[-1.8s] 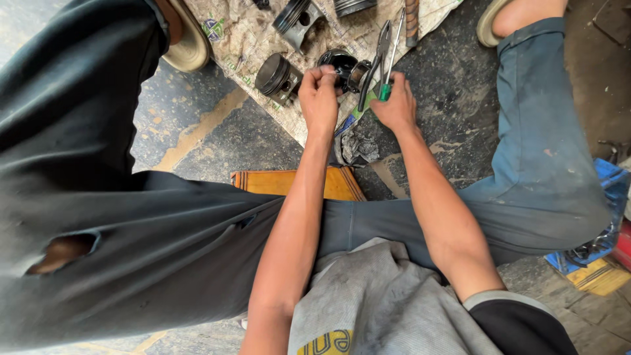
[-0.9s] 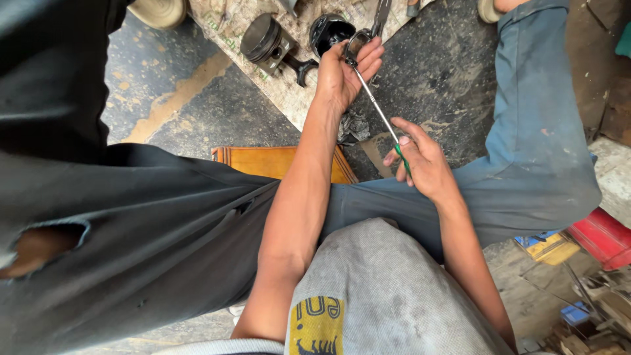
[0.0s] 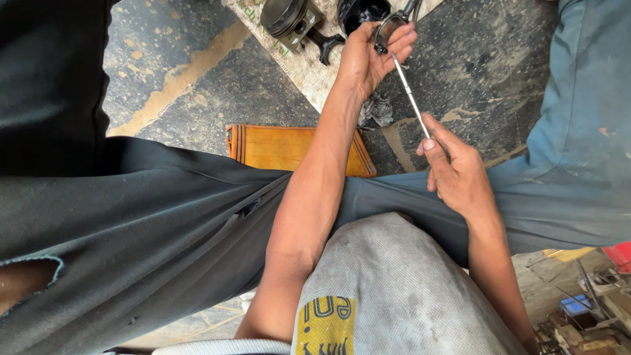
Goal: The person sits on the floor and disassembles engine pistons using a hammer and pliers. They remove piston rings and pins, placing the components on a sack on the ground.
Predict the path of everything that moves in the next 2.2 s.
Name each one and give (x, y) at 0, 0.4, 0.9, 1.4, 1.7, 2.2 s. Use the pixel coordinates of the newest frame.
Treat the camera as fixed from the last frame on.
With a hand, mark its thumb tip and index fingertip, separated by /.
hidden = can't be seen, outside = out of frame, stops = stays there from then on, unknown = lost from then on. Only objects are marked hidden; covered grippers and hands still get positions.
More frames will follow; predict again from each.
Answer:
green-handled screwdriver: (415, 106) (416, 108) (411, 102) (397, 93) (426, 101) (446, 88)
left hand: (370, 22)/(400, 23) (375, 23)/(406, 25) (374, 24)/(403, 27) (377, 21)/(401, 17) (378, 22)/(393, 25) (376, 20)/(378, 35)
right hand: (425, 143)/(423, 116) (427, 144)/(424, 117) (419, 142)/(421, 113) (402, 119)/(403, 95) (425, 139)/(432, 108) (446, 124)/(453, 92)

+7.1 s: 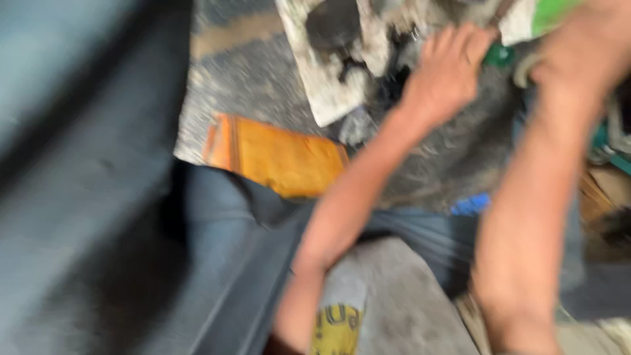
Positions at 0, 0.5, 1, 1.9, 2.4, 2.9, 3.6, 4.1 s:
green-handled screwdriver: (495, 55) outside (438, 4) (471, 101) (489, 84) (512, 62) stops
crumpled gray rag: (357, 128) (357, 128) (357, 128) (357, 128) (357, 128) (357, 128) (371, 108) (519, 7)
left hand: (489, 35)/outside (491, 43)/(518, 5) (492, 45)/outside (421, 161)/(439, 155) (423, 99)/(438, 85) (368, 27)/outside outside (522, 3)/outside
right hand: (536, 11)/(547, 0) outside outside (430, 15)/(438, 1) outside outside (373, 79)/(362, 68) outside

